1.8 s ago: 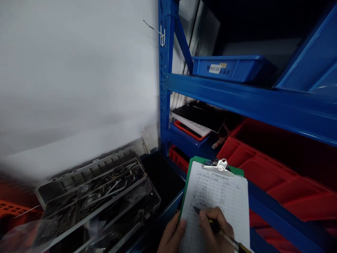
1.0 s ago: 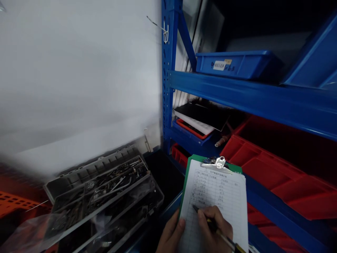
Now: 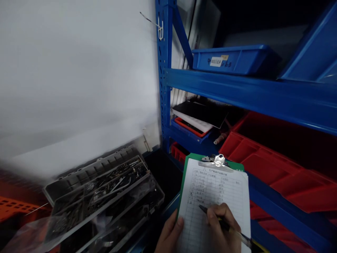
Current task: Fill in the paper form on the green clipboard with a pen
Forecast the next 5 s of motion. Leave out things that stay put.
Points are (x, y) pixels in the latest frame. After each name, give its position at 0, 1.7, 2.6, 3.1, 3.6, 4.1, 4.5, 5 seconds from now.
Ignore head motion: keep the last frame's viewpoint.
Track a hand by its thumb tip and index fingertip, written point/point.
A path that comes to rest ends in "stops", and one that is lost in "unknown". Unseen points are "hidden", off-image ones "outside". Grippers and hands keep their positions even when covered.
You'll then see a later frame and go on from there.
green clipboard with paper form: (214, 207) hidden hidden (210, 215) stops
black and yellow pen: (227, 227) (224, 237) (221, 238) (222, 239) (226, 241) stops
right hand: (209, 207)/(211, 220) (204, 212)/(205, 227) (201, 214)/(204, 228) (202, 214)/(204, 227) (205, 217)/(206, 231) stops

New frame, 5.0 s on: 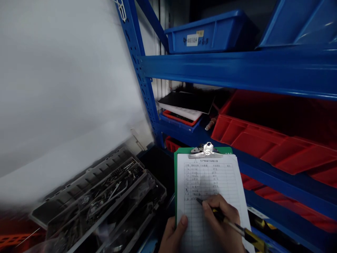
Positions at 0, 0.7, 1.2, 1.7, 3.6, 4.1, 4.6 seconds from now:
black and yellow pen: (226, 220) (229, 223) (228, 221) (230, 222) (237, 219) (234, 219) (245, 210)
right hand: (203, 202)/(207, 213) (207, 204)/(212, 215) (208, 204)/(213, 216) (207, 204)/(213, 215) (217, 202)/(223, 214) (216, 203)/(221, 216) (226, 198)/(230, 195)

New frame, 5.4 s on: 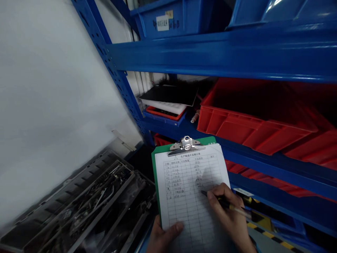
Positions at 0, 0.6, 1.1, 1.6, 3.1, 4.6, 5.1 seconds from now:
green clipboard with paper form: (193, 194) (194, 194) (194, 193) (194, 193) (198, 194) stops
black and yellow pen: (229, 205) (229, 206) (228, 204) (230, 204) (234, 207) (211, 223) (198, 239)
left hand: (179, 220)/(173, 212) (180, 221)/(174, 212) (180, 221)/(176, 208) (180, 219)/(177, 209) (183, 222)/(178, 209) (181, 224)/(181, 213) (181, 226)/(181, 213)
right hand: (209, 193)/(214, 202) (210, 193)/(214, 204) (208, 192)/(213, 201) (210, 191)/(214, 200) (215, 194)/(216, 193) (192, 213)/(194, 211) (187, 238)/(188, 235)

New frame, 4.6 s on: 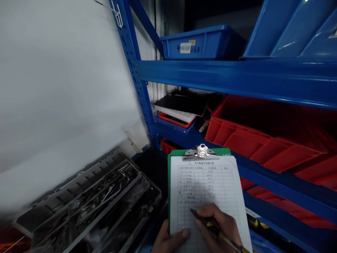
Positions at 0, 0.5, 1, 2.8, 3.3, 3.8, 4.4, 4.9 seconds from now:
black and yellow pen: (216, 231) (203, 246) hidden (244, 230) (241, 227) (239, 224) (237, 222) (236, 221)
right hand: (198, 219)/(200, 218) (192, 242)/(193, 240) unknown

